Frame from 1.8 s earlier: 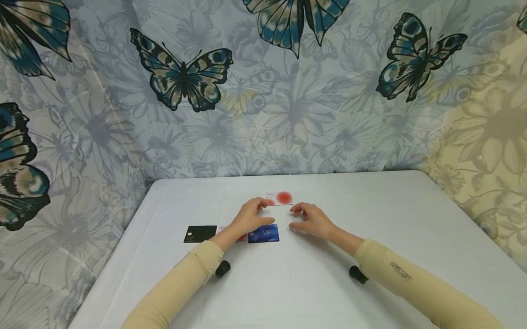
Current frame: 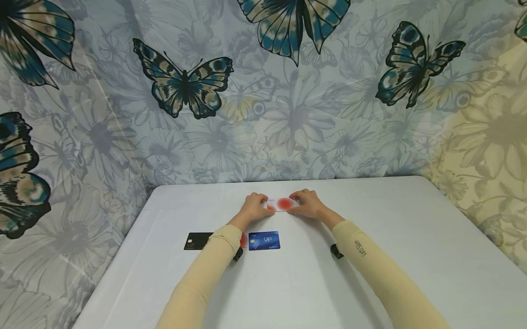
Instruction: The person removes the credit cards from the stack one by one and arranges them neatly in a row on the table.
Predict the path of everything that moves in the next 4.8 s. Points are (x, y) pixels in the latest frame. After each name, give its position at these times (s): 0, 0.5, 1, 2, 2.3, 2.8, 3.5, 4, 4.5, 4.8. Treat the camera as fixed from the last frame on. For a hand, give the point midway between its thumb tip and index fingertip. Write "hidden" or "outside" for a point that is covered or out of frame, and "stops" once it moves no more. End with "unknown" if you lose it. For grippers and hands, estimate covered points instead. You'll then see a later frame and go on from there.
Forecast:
pink card with red circle: (280, 205) (279, 204) (279, 203) (279, 211) (279, 217) (281, 228) (284, 241) (295, 239) stops
left hand: (278, 206) (277, 206) (276, 206) (276, 212) (275, 218) (276, 229) (279, 244) (290, 241) stops
right hand: (297, 205) (296, 205) (296, 203) (299, 212) (299, 217) (300, 229) (304, 241) (314, 241) stops

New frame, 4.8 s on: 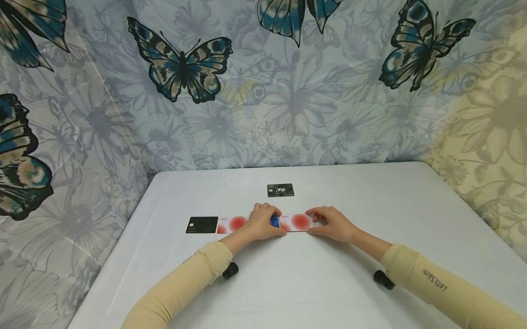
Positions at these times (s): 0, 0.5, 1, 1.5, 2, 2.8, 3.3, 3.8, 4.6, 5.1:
left hand: (291, 224) (290, 225) (290, 224) (290, 224) (290, 224) (284, 212) (277, 201) (276, 194) stops
right hand: (314, 224) (314, 224) (314, 224) (315, 224) (314, 223) (303, 216) (299, 202) (299, 191) stops

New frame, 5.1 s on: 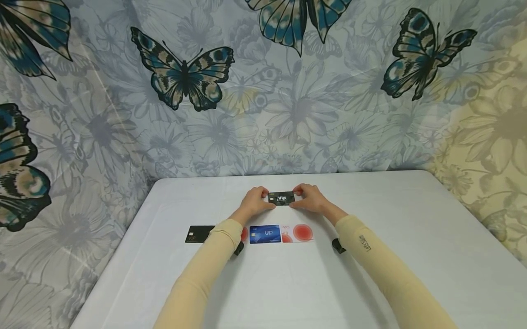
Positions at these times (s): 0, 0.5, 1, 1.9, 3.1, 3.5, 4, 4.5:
black VIP card: (282, 198) (281, 197) (282, 197) (279, 197) (277, 204) (276, 210) (279, 218) (283, 226)
left hand: (278, 200) (279, 199) (279, 199) (278, 198) (274, 206) (273, 212) (274, 221) (278, 228)
right hand: (300, 198) (300, 198) (299, 198) (298, 198) (296, 205) (295, 211) (299, 219) (304, 228)

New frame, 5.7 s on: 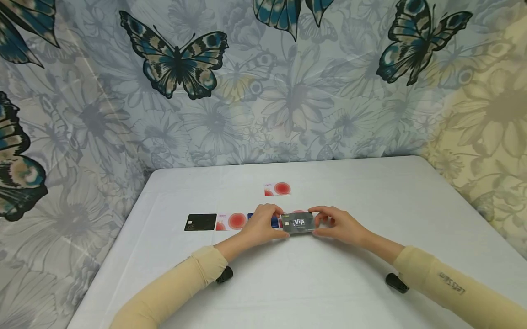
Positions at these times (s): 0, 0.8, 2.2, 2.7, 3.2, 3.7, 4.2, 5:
black VIP card: (298, 222) (319, 219) (325, 217) stops
left hand: (293, 226) (314, 220) (321, 218) (320, 218) (320, 218) (317, 215) (297, 207) (275, 200)
right hand: (319, 223) (339, 220) (346, 216) (345, 217) (343, 215) (327, 212) (309, 212) (301, 202)

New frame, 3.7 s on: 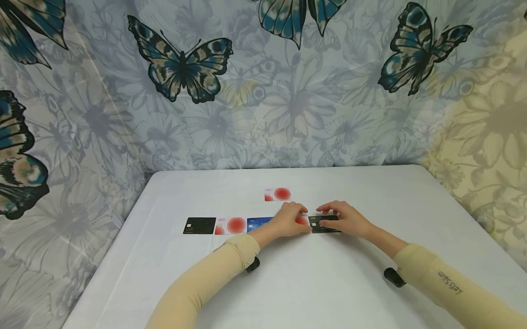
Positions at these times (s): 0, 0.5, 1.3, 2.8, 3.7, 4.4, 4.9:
left hand: (317, 221) (297, 213) (275, 205) (275, 197) stops
right hand: (327, 218) (309, 217) (301, 208) (296, 195) stops

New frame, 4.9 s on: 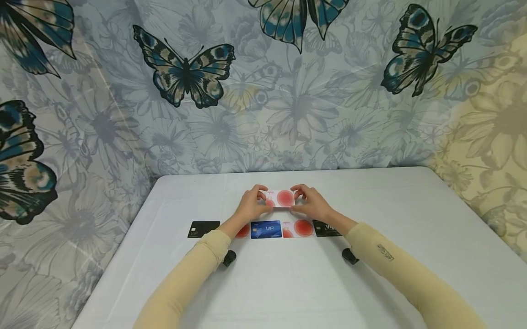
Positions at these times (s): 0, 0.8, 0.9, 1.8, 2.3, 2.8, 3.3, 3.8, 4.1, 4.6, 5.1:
pink card with red circle: (280, 198) (279, 209) (279, 210) (281, 225) (283, 230) (296, 234) (320, 234) (341, 229) (352, 227) (362, 224) (363, 225)
left hand: (277, 199) (275, 211) (275, 212) (276, 227) (277, 232) (289, 238) (314, 239) (336, 233) (347, 230) (357, 228) (358, 228)
right hand: (299, 199) (299, 210) (299, 211) (301, 225) (303, 231) (316, 235) (340, 234) (361, 230) (372, 227) (382, 225) (382, 224)

